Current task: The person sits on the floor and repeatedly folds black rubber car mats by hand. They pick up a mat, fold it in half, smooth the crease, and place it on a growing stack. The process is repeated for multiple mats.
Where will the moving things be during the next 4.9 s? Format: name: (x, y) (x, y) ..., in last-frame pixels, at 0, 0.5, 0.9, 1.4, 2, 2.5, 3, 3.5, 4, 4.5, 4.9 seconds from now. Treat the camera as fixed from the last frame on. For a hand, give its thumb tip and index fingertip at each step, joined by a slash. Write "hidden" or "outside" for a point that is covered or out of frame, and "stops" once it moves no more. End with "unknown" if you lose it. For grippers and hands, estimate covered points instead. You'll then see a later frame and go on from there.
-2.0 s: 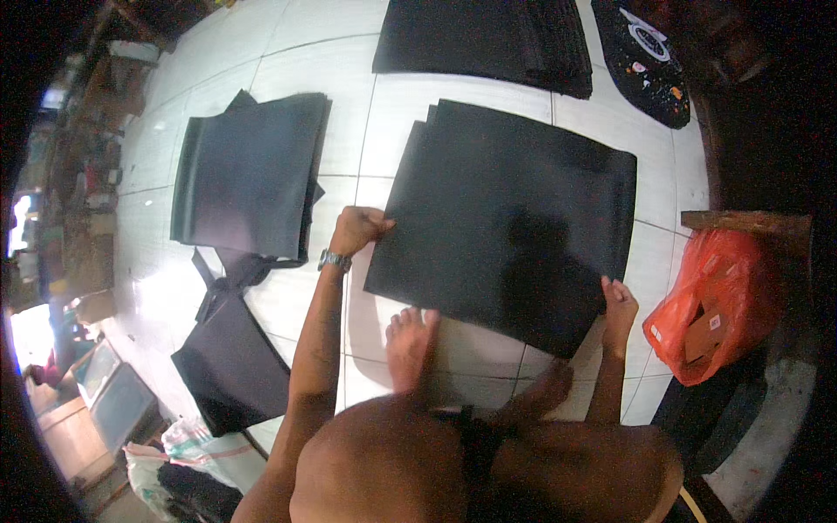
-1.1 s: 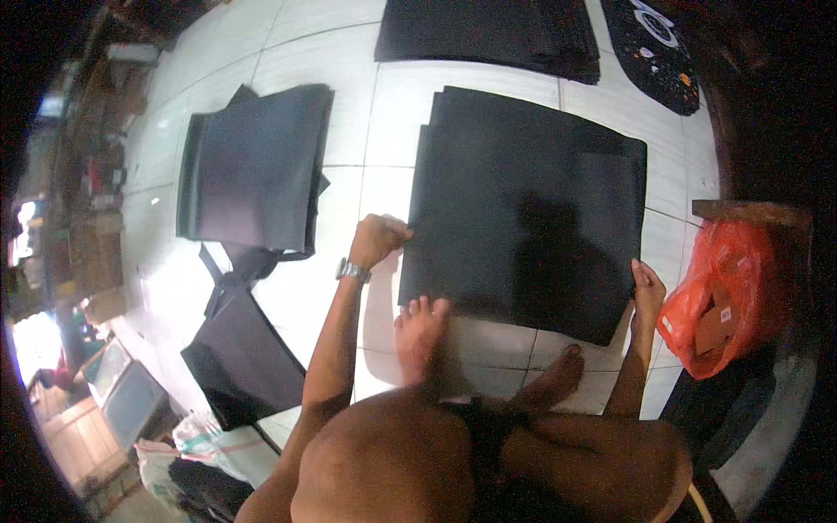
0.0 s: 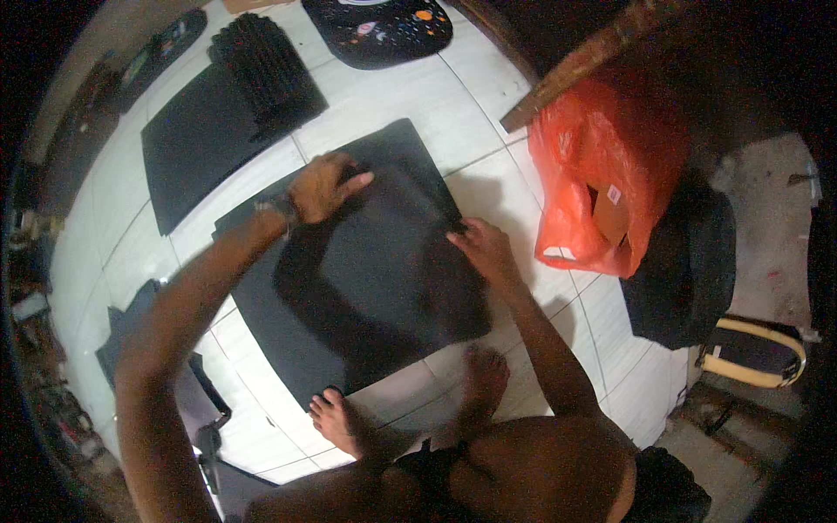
black rubber mat: (360, 261) (376, 257) (376, 256) (375, 260) (371, 280) (382, 265) (385, 256) (382, 260) (386, 262) stops
left hand: (369, 181)/(349, 169) (416, 176)/(402, 176) (421, 171)/(410, 162) (428, 168)/(418, 158) (428, 161)/(419, 158) (426, 146)/(434, 153) (433, 162)/(428, 160) (421, 185)/(412, 162) (433, 164)/(427, 163) (433, 173)/(429, 164) (434, 172)/(434, 161)
right hand: (452, 235)/(463, 226) (476, 296)/(481, 294) (485, 301)/(487, 309) (494, 313)/(496, 315) (492, 319)/(500, 314) (471, 272)/(483, 276) (452, 230)/(465, 229) (429, 193)/(442, 198) (441, 195)/(450, 210) (452, 230)/(470, 243) (462, 245)/(478, 263)

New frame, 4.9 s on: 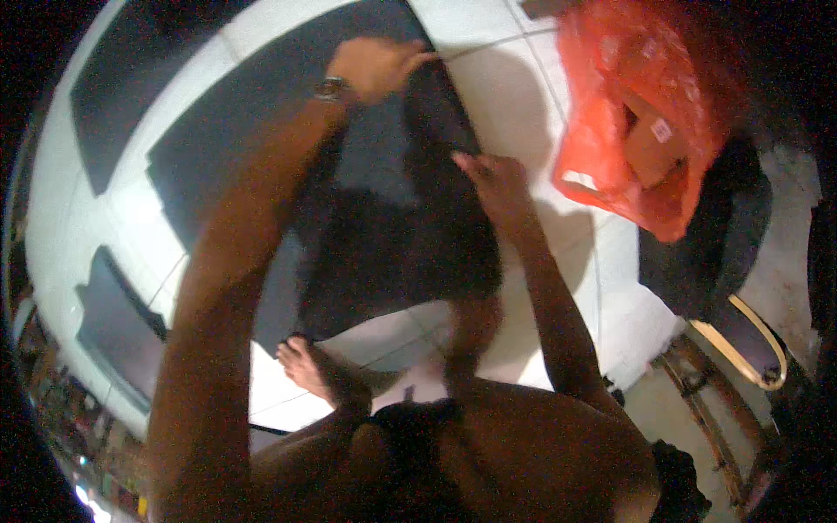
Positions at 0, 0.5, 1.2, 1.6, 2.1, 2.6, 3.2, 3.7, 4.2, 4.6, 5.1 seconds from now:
black rubber mat: (356, 180) (336, 183) (368, 197) (352, 189) (319, 163) (261, 267) (257, 265) (222, 253) (234, 216) (245, 208) (238, 215)
left hand: (420, 59)/(421, 45) (425, 62)/(427, 48) (420, 57)/(415, 45) (418, 53)/(401, 38) (452, 167)/(455, 106) (234, 252)/(210, 239) (243, 287)/(250, 290) (198, 248)/(207, 250) (210, 241)/(208, 242) (223, 230)/(209, 239) (208, 228)/(204, 236)
right hand: (455, 157)/(475, 178) (476, 188)/(487, 209) (485, 244)/(497, 252) (495, 256)/(491, 265) (489, 257)/(490, 254) (495, 189)/(494, 187) (484, 152)/(503, 154) (502, 103)/(505, 99) (476, 79)/(484, 84) (467, 87)/(480, 90) (465, 88)/(477, 94)

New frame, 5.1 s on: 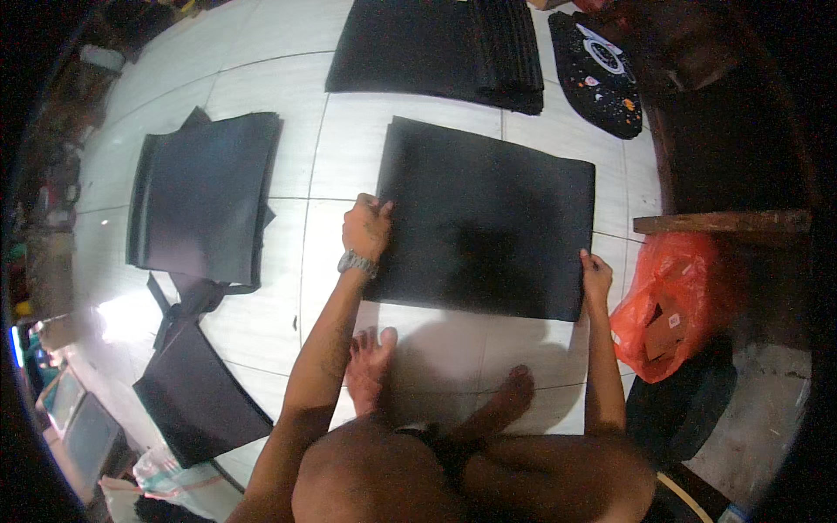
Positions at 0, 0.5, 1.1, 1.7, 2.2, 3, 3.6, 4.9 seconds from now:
black rubber mat: (484, 220) (480, 225) (574, 222) stops
black rubber mat: (203, 199) (203, 199) (203, 199) (243, 218) (368, 242) (376, 229) (391, 218) (401, 241)
left hand: (389, 203)/(373, 204) (382, 213)/(374, 215) (341, 203)/(320, 194) (323, 270)/(322, 288) (274, 271)/(265, 282) (292, 189)/(296, 180) (306, 177)/(281, 163) (289, 240)/(286, 245)
right hand: (582, 251)/(582, 259) (587, 250)/(588, 256) (602, 251)/(609, 249) (564, 277)/(559, 269) (505, 288)/(498, 279) (470, 308)/(484, 302) (456, 307)/(463, 308) (510, 284)/(520, 283)

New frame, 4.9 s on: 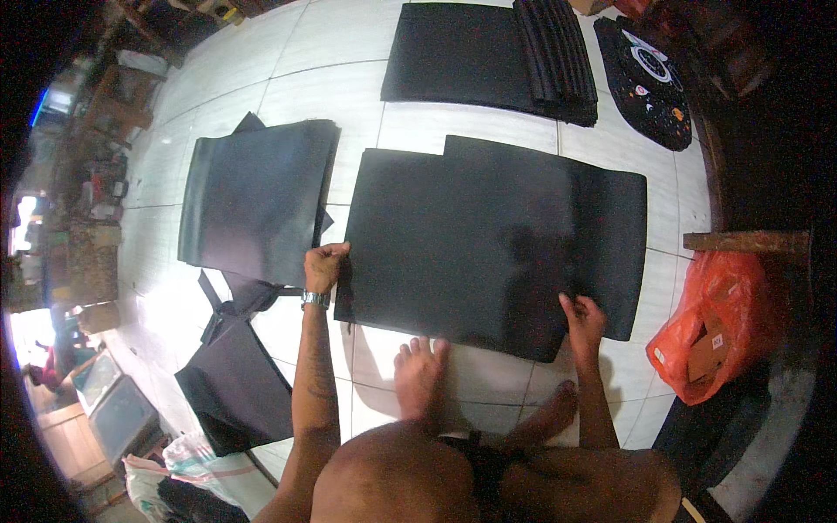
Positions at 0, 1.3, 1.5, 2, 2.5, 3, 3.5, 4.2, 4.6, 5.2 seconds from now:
black rubber mat: (458, 251) (488, 264) (487, 262) (479, 269) (477, 273) (480, 275) (477, 275) (477, 273) (480, 271) (481, 266)
left hand: (346, 245)/(342, 250) (380, 300)/(381, 298) (360, 280)/(360, 278) (342, 265)/(343, 261) (344, 264)/(340, 261) (339, 262)/(338, 260) (337, 262)/(335, 264) (338, 261)/(336, 262) (341, 263)/(338, 264) (331, 265)/(332, 264)
right hand: (562, 298)/(572, 297) (605, 275)/(612, 271) (589, 297)/(595, 291) (565, 321)/(569, 329) (544, 370)/(555, 377) (555, 349)/(561, 353) (560, 324)/(568, 331) (565, 293)/(570, 306) (568, 268)/(572, 278) (570, 236)/(577, 249)

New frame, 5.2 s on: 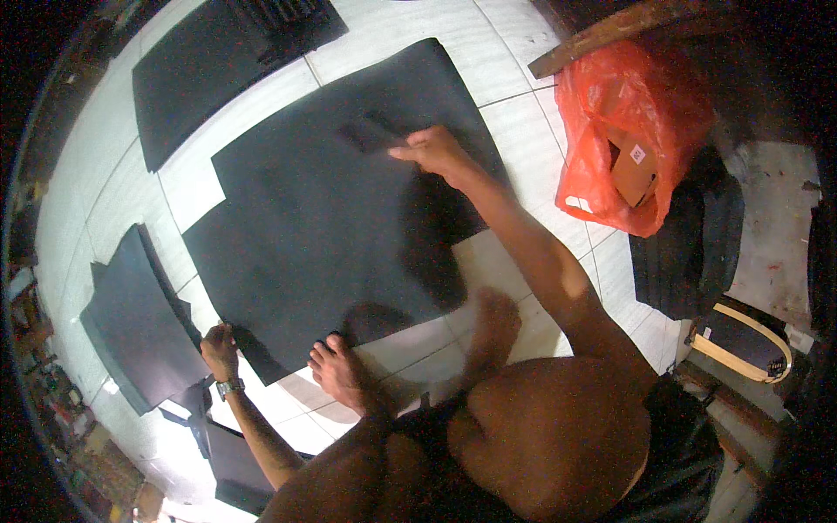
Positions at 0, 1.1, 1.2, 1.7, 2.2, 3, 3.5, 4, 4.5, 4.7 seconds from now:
black rubber mat: (320, 246) (322, 247) (321, 247) (324, 248) (323, 248) (333, 234) (331, 228) (320, 241) (316, 237) (317, 245)
left hand: (225, 330)/(226, 328) (227, 326)/(227, 328) (225, 326)/(225, 327) (227, 326)/(225, 325) (226, 328)/(226, 326) (296, 232)/(288, 202) (422, 182)/(418, 135) (430, 193)/(417, 131) (432, 192)/(408, 125) (431, 193)/(405, 127)
right hand: (390, 151)/(409, 157) (385, 125)/(397, 128) (389, 138)/(402, 139) (405, 169)/(419, 176) (421, 200)/(439, 206) (446, 282)/(452, 278) (455, 288)/(464, 294) (444, 255)/(457, 257) (437, 217)/(448, 216) (439, 213)/(449, 214)

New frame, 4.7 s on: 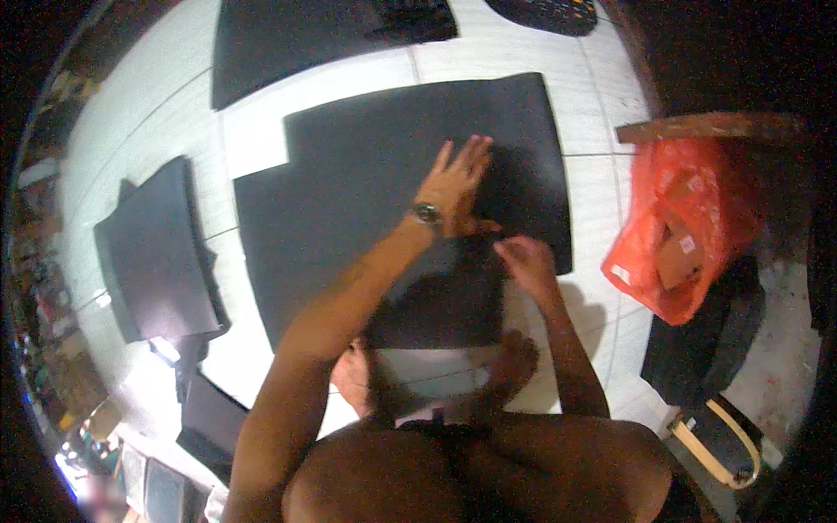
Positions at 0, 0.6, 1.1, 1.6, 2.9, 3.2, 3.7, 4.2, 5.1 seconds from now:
black rubber mat: (366, 238) (369, 237) (369, 237) (364, 233) (366, 239) (372, 243) (377, 234) (376, 241) (431, 182)
left hand: (494, 223)/(488, 151) (495, 220)/(494, 152) (498, 219)/(495, 150) (497, 222)/(493, 149) (511, 194)/(480, 128) (273, 260)/(238, 260) (272, 281)/(260, 283) (263, 273)/(262, 296) (314, 222)/(315, 220)
right hand: (494, 245)/(502, 247) (485, 271)/(499, 280) (489, 314)/(494, 318) (490, 345)/(491, 319) (514, 255)/(517, 250) (502, 251)/(509, 247) (489, 244)/(500, 244) (492, 235)/(506, 234) (575, 169)/(582, 169)

